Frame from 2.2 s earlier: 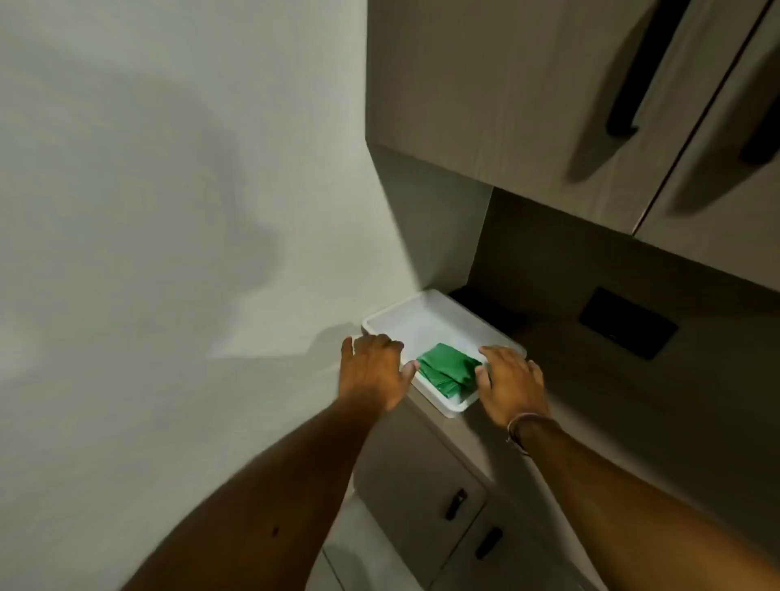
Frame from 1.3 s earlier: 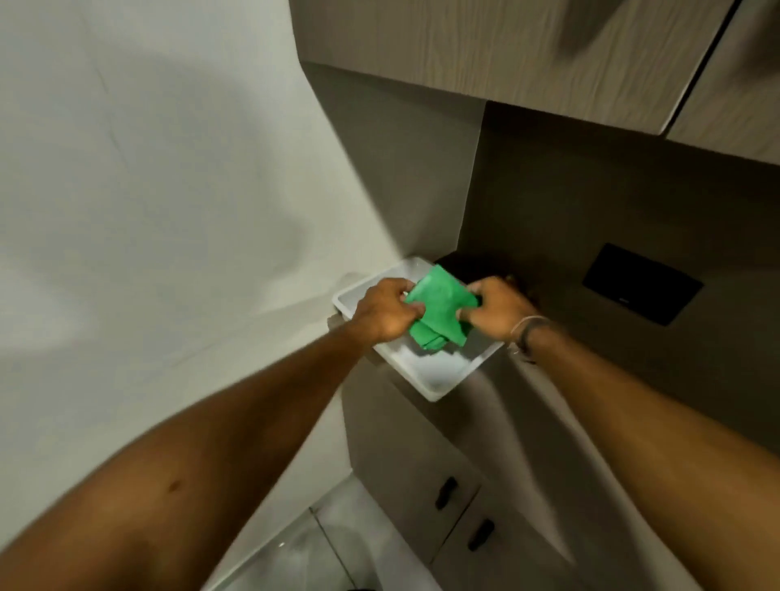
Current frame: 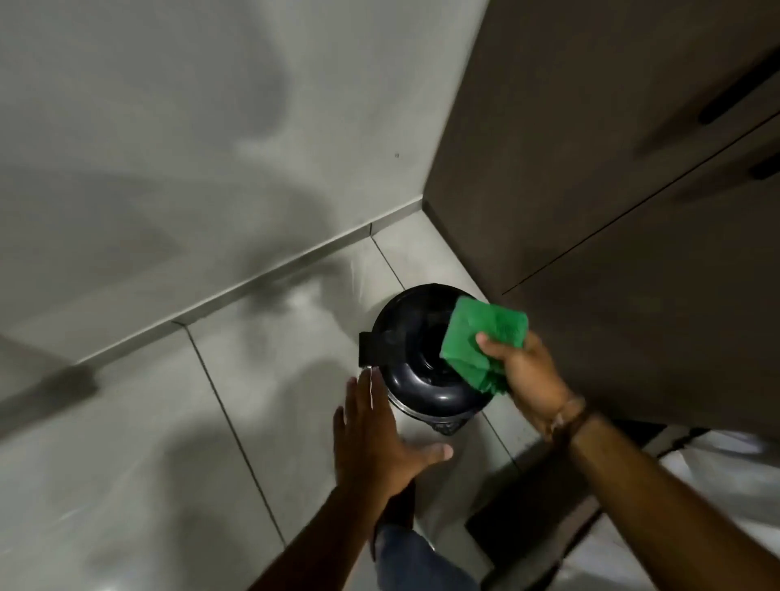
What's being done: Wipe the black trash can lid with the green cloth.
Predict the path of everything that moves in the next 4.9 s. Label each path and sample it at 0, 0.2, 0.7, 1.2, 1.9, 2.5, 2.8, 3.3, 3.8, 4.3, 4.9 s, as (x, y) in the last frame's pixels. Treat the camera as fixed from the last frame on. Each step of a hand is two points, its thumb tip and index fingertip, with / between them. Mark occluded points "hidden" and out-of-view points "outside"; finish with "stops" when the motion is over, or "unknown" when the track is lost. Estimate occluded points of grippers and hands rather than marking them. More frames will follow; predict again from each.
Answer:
green cloth: (481, 344) (426, 290) (386, 330) (428, 295) (490, 366) (530, 381) (473, 326) (431, 285) (443, 284) (527, 362) (456, 418)
left hand: (456, 445)/(370, 362) (458, 410)/(376, 334) (439, 383)/(382, 339) (448, 415)/(370, 338) (450, 420)/(375, 341) (428, 428)/(376, 324) (423, 426)/(376, 324) stops
right hand: (471, 341)/(467, 325) (430, 309)/(420, 274) (395, 349)/(375, 324) (429, 308)/(419, 289) (477, 381)/(491, 376) (524, 386)/(524, 373) (463, 339)/(467, 326) (417, 290)/(422, 286) (429, 289)/(435, 281) (510, 351)/(524, 351) (447, 421)/(458, 424)

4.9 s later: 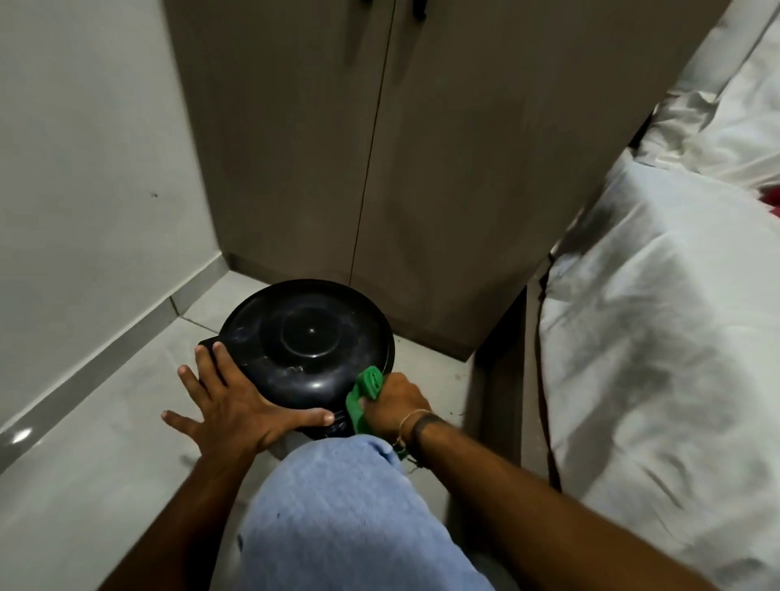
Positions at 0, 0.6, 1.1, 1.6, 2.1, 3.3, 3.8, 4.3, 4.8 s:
green cloth: (364, 396) (347, 305) (237, 314) (327, 391) (269, 319) (329, 394) (367, 390) (380, 316) (304, 349)
left hand: (336, 417)/(225, 345) (331, 410)/(211, 343) (330, 407)/(210, 345) (318, 408)/(211, 343) (328, 403)/(207, 342) (314, 396)/(212, 338) (338, 406)/(224, 340) (339, 401)/(223, 339) (316, 394)/(212, 333)
right hand: (354, 398)/(371, 399) (334, 317)/(348, 292) (214, 342)/(214, 319) (317, 440)/(299, 385) (252, 348)/(247, 307) (316, 434)/(308, 382) (359, 418)/(370, 364) (375, 322)/(387, 297) (297, 386)/(279, 337)

